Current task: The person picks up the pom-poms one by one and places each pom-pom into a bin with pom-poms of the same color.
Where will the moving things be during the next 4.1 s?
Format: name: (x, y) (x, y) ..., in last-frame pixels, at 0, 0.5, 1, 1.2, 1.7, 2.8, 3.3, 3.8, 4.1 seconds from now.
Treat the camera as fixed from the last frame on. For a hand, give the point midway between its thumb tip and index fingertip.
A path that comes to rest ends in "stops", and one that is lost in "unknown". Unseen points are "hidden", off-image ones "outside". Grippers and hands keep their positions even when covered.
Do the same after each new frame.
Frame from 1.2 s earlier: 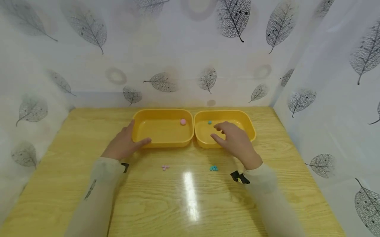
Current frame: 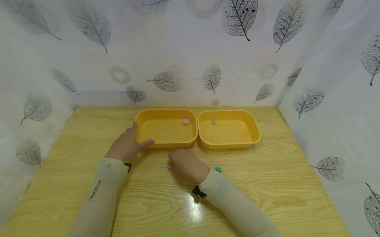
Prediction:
small pink pom-pom: hidden hidden hidden hidden (172, 161) (180, 144) (181, 143) (181, 141) (181, 140)
right hand: (173, 164) (171, 165) (169, 166) (170, 166) (171, 163) (180, 144) (181, 143) stops

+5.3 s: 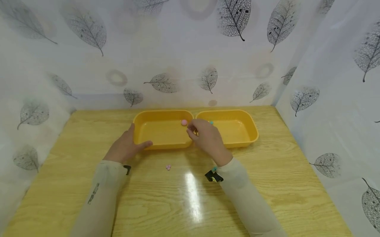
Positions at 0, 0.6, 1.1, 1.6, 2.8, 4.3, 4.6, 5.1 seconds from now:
small pink pom-pom: (188, 130) (184, 127) (178, 125) hidden hidden (176, 135) stops
right hand: (188, 131) (184, 125) (177, 123) (173, 123) (176, 130) (197, 138) stops

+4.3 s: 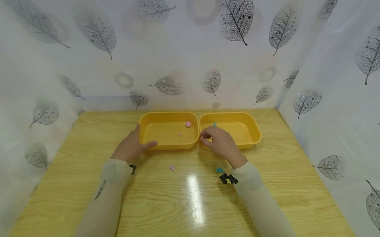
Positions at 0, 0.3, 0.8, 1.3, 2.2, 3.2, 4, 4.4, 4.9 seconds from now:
right hand: (200, 139) (200, 139) (202, 138) (203, 138) (202, 138) (197, 141) (169, 162) (171, 166) (172, 166)

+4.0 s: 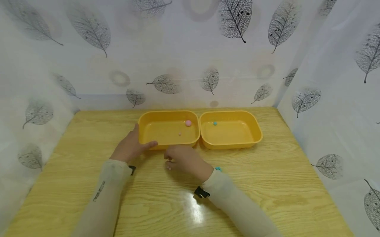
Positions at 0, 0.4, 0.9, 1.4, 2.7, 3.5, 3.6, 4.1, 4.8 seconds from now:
small pink pom-pom: (170, 169) (170, 169) (170, 169) hidden hidden (181, 144) (183, 142) (190, 137) (191, 135)
right hand: (166, 163) (168, 166) (169, 166) (169, 167) (174, 159) (181, 145) (183, 143) (190, 137) (191, 137)

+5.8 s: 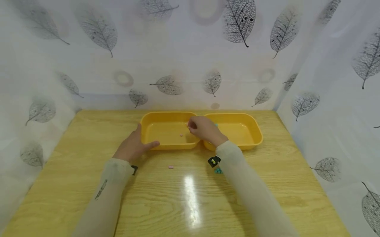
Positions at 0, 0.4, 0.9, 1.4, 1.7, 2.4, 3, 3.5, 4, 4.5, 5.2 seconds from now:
small pink pom-pom: (189, 127) hidden hidden hidden hidden (184, 135) stops
right hand: (189, 129) (187, 127) (185, 131) (183, 135) (182, 135) (187, 128) (194, 138) (193, 140) (189, 144) (182, 153) (172, 168)

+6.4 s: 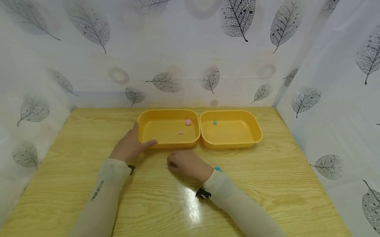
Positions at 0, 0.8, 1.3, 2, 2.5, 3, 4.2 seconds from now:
right hand: (168, 168) (170, 168) (175, 162) (191, 139) (192, 138) (193, 137) (197, 133)

